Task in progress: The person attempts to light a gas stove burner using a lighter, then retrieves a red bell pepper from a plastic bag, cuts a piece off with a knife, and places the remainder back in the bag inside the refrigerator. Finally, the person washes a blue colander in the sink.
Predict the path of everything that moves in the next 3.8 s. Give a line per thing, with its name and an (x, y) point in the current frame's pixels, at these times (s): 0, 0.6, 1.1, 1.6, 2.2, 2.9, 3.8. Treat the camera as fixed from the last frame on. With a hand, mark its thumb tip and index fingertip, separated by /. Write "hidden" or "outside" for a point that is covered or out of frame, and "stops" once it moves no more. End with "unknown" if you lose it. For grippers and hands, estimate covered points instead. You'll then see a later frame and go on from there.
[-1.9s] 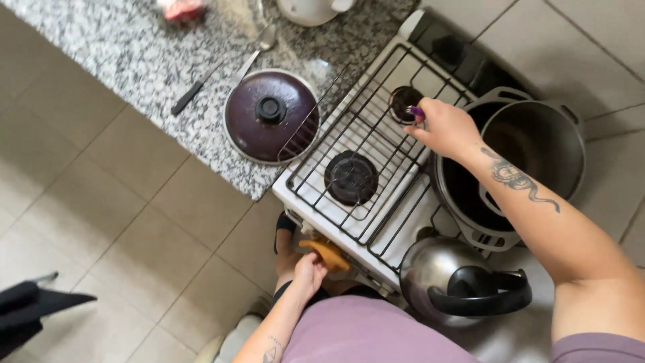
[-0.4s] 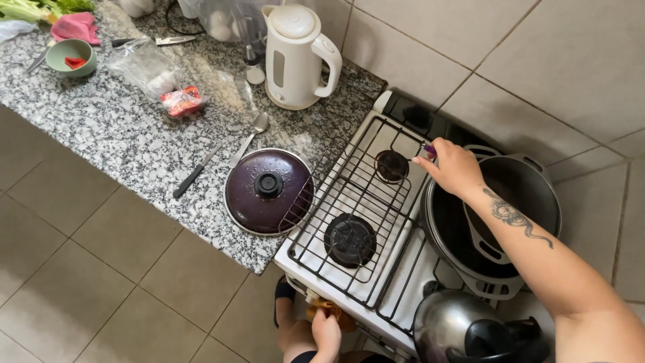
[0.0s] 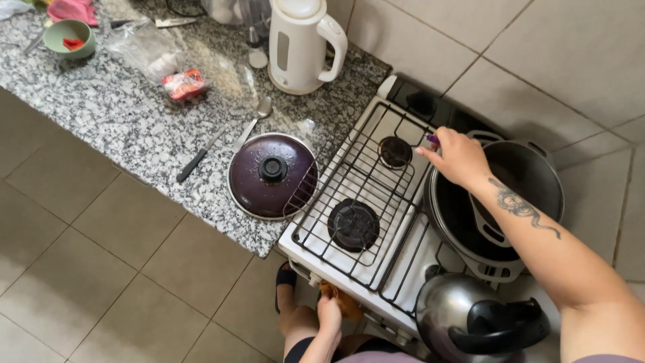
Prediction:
purple lighter: (432, 139) (481, 162) (524, 185) (482, 192) (363, 303) hidden hidden
orange cloth: (341, 300) (332, 301) (337, 301) (345, 311) (309, 302) (284, 303) (332, 297)
left hand: (335, 299)/(340, 290) (334, 311)/(336, 305) (334, 304)/(334, 297) (332, 308)/(330, 303) (313, 321)/(309, 320) (299, 340)/(312, 333) (216, 325)/(231, 318)
right hand: (418, 150)/(440, 149) (448, 167)/(468, 167) (489, 184)/(509, 187) (456, 196)/(479, 193) (352, 308)/(354, 307) (298, 334)/(299, 328) (329, 305)/(326, 303)

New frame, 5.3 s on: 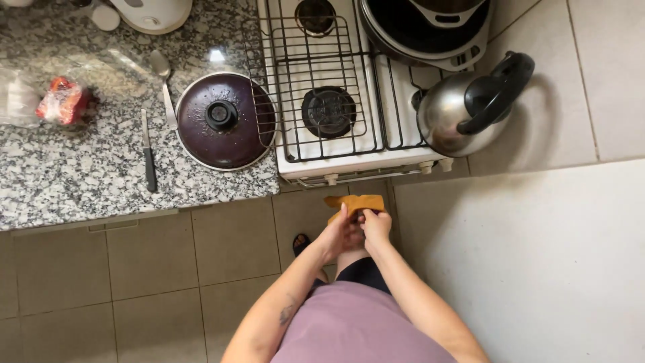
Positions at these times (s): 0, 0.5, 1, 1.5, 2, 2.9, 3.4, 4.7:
purple lighter: hidden hidden outside hidden hidden (445, 7) stops
orange cloth: (356, 206) (360, 190) (351, 187) (352, 190) (353, 187) stops
left hand: (347, 204)/(357, 216) (361, 188)/(356, 194) (363, 181)/(362, 192) (368, 186)/(359, 202) (368, 186)/(358, 201) (355, 183)/(352, 191) stops
right hand: (363, 212)/(367, 206) (437, 99)/(433, 108) outside outside outside (429, 28)/(446, 23) (429, 28)/(451, 22) (427, 33)/(446, 26)

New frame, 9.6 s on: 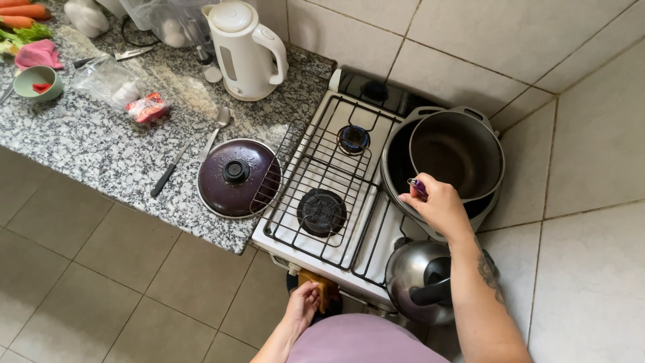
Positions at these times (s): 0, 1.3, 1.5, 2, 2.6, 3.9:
purple lighter: (417, 186) (416, 186) (416, 186) (422, 195) (356, 219) (343, 198)
orange cloth: (316, 285) (318, 285) (316, 288) (170, 204) (179, 188) (179, 188)
wire rack: (306, 196) (306, 196) (306, 196) (306, 196) (316, 194) (343, 140)
left hand: (316, 284)/(309, 287) (318, 288)/(309, 291) (308, 298)/(299, 298) (171, 219)/(158, 202) (294, 215)/(298, 190) (303, 111)/(322, 120)
right hand: (402, 198)/(419, 200) (400, 199)/(418, 200) (399, 199)/(416, 200) (407, 203)/(420, 199) (340, 226)/(351, 223) (328, 192)/(334, 198)

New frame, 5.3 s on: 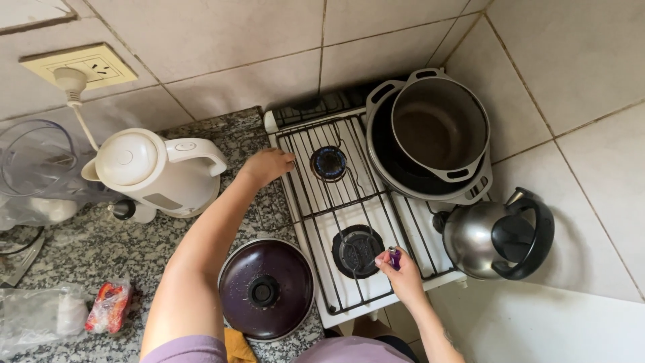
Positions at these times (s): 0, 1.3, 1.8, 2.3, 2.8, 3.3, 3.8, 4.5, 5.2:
purple lighter: (394, 258) (376, 257) (351, 338) outside hidden hidden hidden hidden hidden
orange cloth: (238, 347) (238, 347) (238, 347) (238, 347) outside (121, 362) (6, 333) stops
red bell pepper half: (109, 308) (109, 308) (109, 308) (109, 308) (109, 308) (109, 308) (111, 306) (60, 337) (45, 352)
clear plastic wrap: (107, 308) (107, 308) (107, 308) (107, 308) (107, 308) (107, 308) (108, 311) (51, 340) (34, 356)
left hand: (266, 173)/(290, 168) outside outside outside outside (91, 357)/(88, 350) (82, 319)/(80, 320) (8, 359)/(10, 359) outside
right hand: (378, 260)/(387, 265) (371, 257)/(371, 248) (352, 350)/(347, 335) outside outside (162, 335)/(158, 332) (99, 332)/(131, 308) outside/(31, 320) outside/(19, 326)

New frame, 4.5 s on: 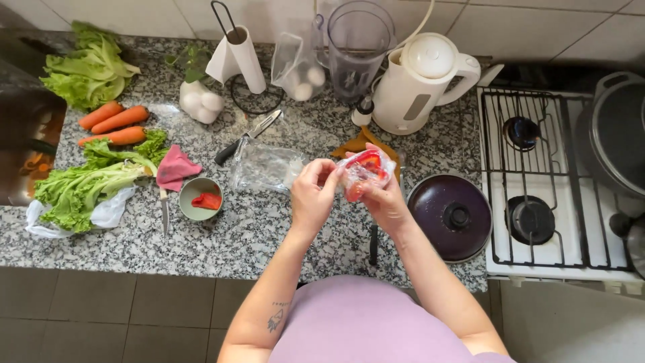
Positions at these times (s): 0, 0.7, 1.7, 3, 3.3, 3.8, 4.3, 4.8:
red bell pepper half: (367, 172) (389, 172) (402, 157) (386, 187) (381, 185) (362, 193) (335, 196) (334, 188)
clear plastic wrap: (359, 172) (364, 175) (374, 180) (338, 176) (344, 172) (337, 186) (313, 194) (300, 170)
left hand: (344, 171)/(339, 173) (334, 168)/(328, 158) (354, 217)/(359, 212) (281, 149)/(294, 159) (293, 163)/(329, 162) (330, 185)/(333, 186) (330, 185)/(319, 188) (305, 168)/(279, 141)
right hand: (362, 184)/(368, 148) (435, 163)/(388, 144) (417, 153)/(411, 148) (406, 169)/(376, 160) (404, 157)/(374, 166) (368, 178)/(358, 177) (337, 185)/(340, 182) (360, 197)/(368, 199)

